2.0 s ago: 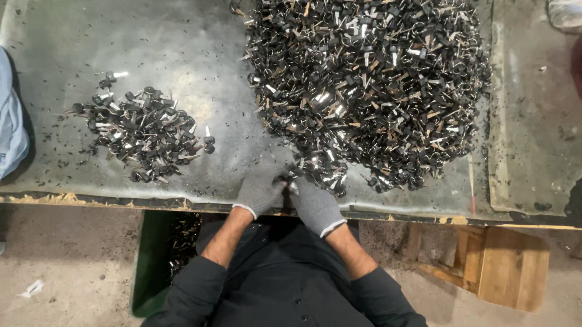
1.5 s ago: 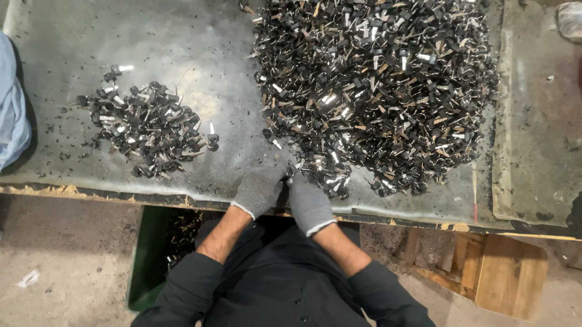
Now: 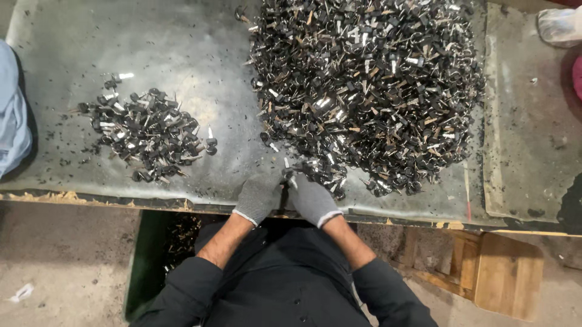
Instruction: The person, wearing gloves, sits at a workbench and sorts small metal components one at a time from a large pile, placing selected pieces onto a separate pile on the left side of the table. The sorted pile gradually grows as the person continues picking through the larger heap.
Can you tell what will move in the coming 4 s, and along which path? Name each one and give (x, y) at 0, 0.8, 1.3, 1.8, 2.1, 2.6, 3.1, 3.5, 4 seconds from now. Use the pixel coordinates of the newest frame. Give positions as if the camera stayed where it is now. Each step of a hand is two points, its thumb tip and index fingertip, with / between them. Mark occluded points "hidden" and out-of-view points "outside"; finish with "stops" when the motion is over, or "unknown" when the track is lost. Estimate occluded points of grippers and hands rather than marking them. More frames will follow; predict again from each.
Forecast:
small metal trimming blade: (294, 183) (294, 188) (294, 191) (289, 188) (295, 197) (294, 190) (287, 184) (291, 184) hidden
left hand: (282, 186)/(282, 178) (277, 188)/(286, 178) (279, 191)/(275, 188) (279, 191)/(274, 192) (281, 191)/(283, 183) (279, 186)/(276, 178) (277, 185)/(278, 178) (278, 185)/(283, 177) (279, 184)/(285, 175)
right hand: (290, 192)/(296, 187) (291, 190)/(295, 181) (298, 202)/(299, 185) (292, 194)/(296, 172) (293, 203)/(302, 192) (292, 198)/(295, 186) (290, 187)/(298, 186) (292, 188)/(298, 187) (298, 191)/(300, 185)

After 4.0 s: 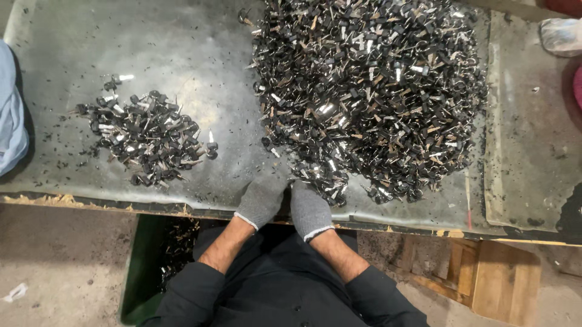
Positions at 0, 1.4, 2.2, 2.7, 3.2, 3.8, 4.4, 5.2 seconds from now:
black-headed metal key: (269, 145) (269, 145) (269, 145) (269, 145) (269, 145) (283, 184) stops
small metal trimming blade: hidden (291, 196) (289, 188) (289, 183) (290, 187) (294, 192) stops
left hand: (279, 188)/(285, 180) (278, 194)/(273, 189) (277, 190)/(273, 189) (275, 188)/(274, 185) (262, 161)/(250, 159) (283, 191)/(281, 179) (278, 193)/(278, 184) (277, 194)/(279, 180)
right hand: (298, 195)/(300, 189) (290, 204)/(288, 182) (287, 189)/(295, 180) (284, 196)/(288, 189) (287, 195)/(298, 187) (291, 202)/(298, 191) (290, 201)/(295, 195) (291, 201)/(297, 188)

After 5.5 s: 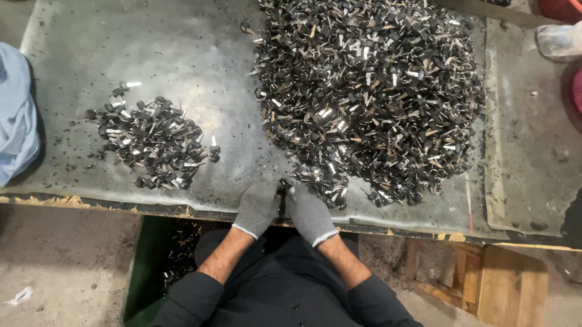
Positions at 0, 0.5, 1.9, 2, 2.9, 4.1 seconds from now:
small metal trimming blade: (291, 191) (296, 187) (279, 216) (289, 198) hidden hidden
left hand: (277, 194)/(279, 186) (277, 199)/(277, 185) (287, 190)/(292, 188) (290, 189)/(292, 182) (278, 195)/(278, 187) (278, 196)/(278, 190)
right hand: (289, 199)/(297, 189) (292, 195)/(302, 186) (284, 224)/(293, 206) (291, 206)/(294, 200) (300, 201)/(298, 192) (299, 204)/(303, 192)

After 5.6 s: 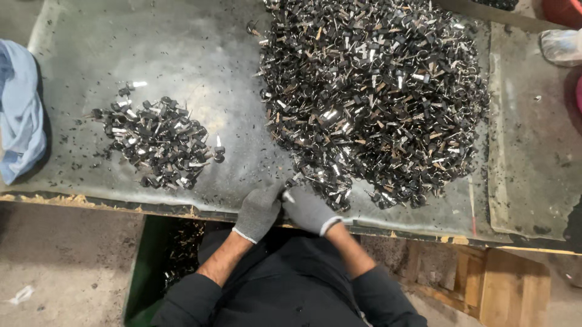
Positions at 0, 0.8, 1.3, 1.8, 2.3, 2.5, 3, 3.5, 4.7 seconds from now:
black-headed metal key: hidden hidden hidden (294, 195) (281, 189) (284, 187) (289, 183) (286, 184) (289, 179)
left hand: (274, 200)/(281, 187) (281, 199)/(278, 198) (305, 167)/(295, 161) (288, 191)/(290, 188) (276, 195)/(280, 185) stops
right hand: (283, 208)/(287, 204) (291, 200)/(303, 192) (297, 213)/(301, 193) (297, 209)/(301, 195) (287, 201)/(293, 197) (285, 204)/(296, 195) (296, 199)/(296, 194) (292, 200)/(297, 198) (289, 196)/(294, 192)

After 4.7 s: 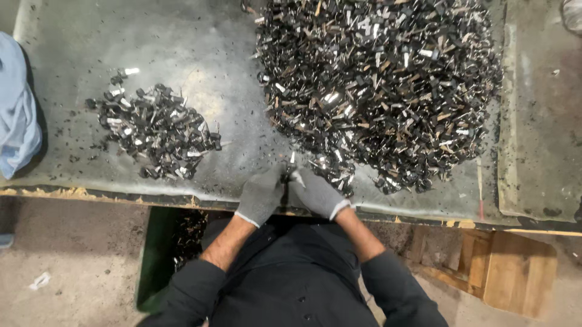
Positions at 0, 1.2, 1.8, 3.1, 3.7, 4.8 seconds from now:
black-headed metal key: (291, 165) (296, 171) (291, 179) (291, 169) (291, 165) (249, 153)
small metal trimming blade: (297, 178) (292, 178) (293, 197) (297, 180) (291, 184) (294, 185)
left hand: (279, 180)/(282, 170) (282, 187)/(284, 177) (284, 185)/(292, 174) (283, 183)/(286, 177) (280, 184)/(288, 171) (267, 163)/(267, 158)
right hand: (291, 183)/(296, 179) (298, 188)/(302, 184) (295, 204)/(299, 200) (297, 189)/(303, 180) (294, 192)/(296, 184) (289, 191)/(296, 170)

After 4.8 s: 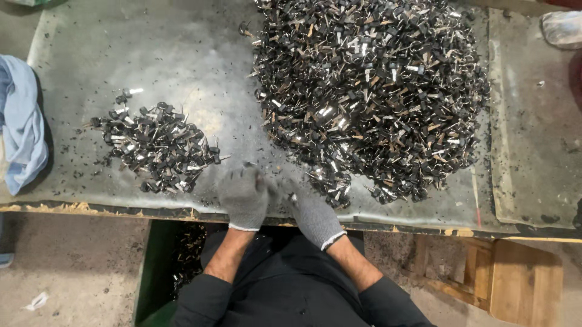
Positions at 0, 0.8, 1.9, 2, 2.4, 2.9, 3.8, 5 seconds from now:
black-headed metal key: hidden (287, 176) (297, 181) (297, 180) (289, 190) (294, 185) hidden (293, 182)
left hand: (265, 176)/(265, 171) (278, 196)/(283, 181) (286, 193)/(286, 184) (285, 192)/(286, 183) (283, 198)/(290, 180) (284, 198)/(287, 192) (285, 197)/(287, 189) (284, 200)/(281, 194)
right hand: (287, 203)/(294, 182) (293, 206)/(296, 181) (304, 198)/(306, 192) (306, 200)/(307, 190) (301, 203)/(308, 198) (304, 200)/(308, 189) (306, 199)/(311, 185) (298, 210)/(302, 186)

